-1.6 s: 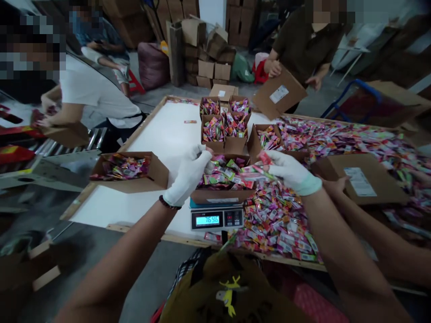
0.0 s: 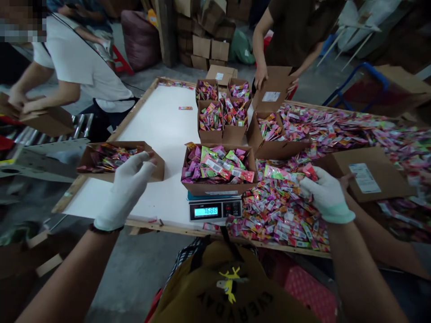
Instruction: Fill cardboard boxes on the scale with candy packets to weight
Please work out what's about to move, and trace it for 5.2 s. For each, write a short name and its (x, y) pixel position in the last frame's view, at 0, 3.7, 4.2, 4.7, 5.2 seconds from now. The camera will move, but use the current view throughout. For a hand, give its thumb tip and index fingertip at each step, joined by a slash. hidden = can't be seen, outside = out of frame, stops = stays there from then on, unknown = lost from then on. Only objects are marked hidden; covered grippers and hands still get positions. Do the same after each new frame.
open cardboard box of candy: (219, 169) (219, 169) (116, 174) (123, 139) (127, 146)
handful of candy packets: hidden hidden hidden (224, 156) (249, 148)
right hand: (297, 176)/(299, 173) (251, 164)/(248, 161) (242, 165)/(235, 139) (228, 172)/(218, 159) (251, 153)/(249, 141)

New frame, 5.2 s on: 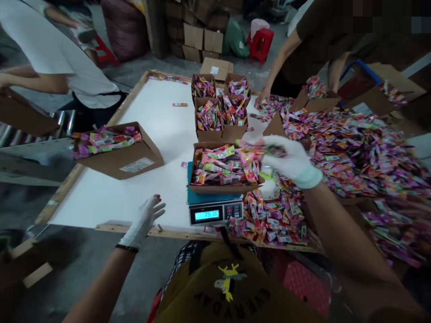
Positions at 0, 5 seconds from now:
left hand: (158, 197)/(158, 198) (159, 178)/(164, 183)
right hand: (258, 159)/(255, 146) (272, 161)/(276, 142)

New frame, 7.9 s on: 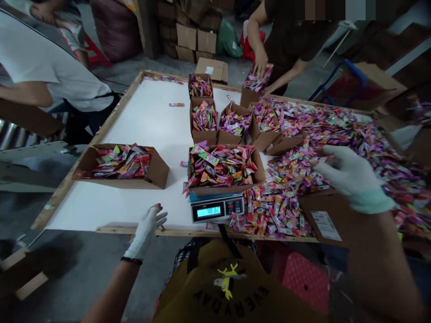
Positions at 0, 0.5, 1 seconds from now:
orange and pink candy packet: hidden (238, 156) (297, 188)
left hand: (159, 207)/(160, 205) (151, 213)/(152, 211) (160, 208)/(161, 207)
right hand: (310, 161)/(311, 153) (238, 155)/(236, 156) (304, 158)/(303, 158)

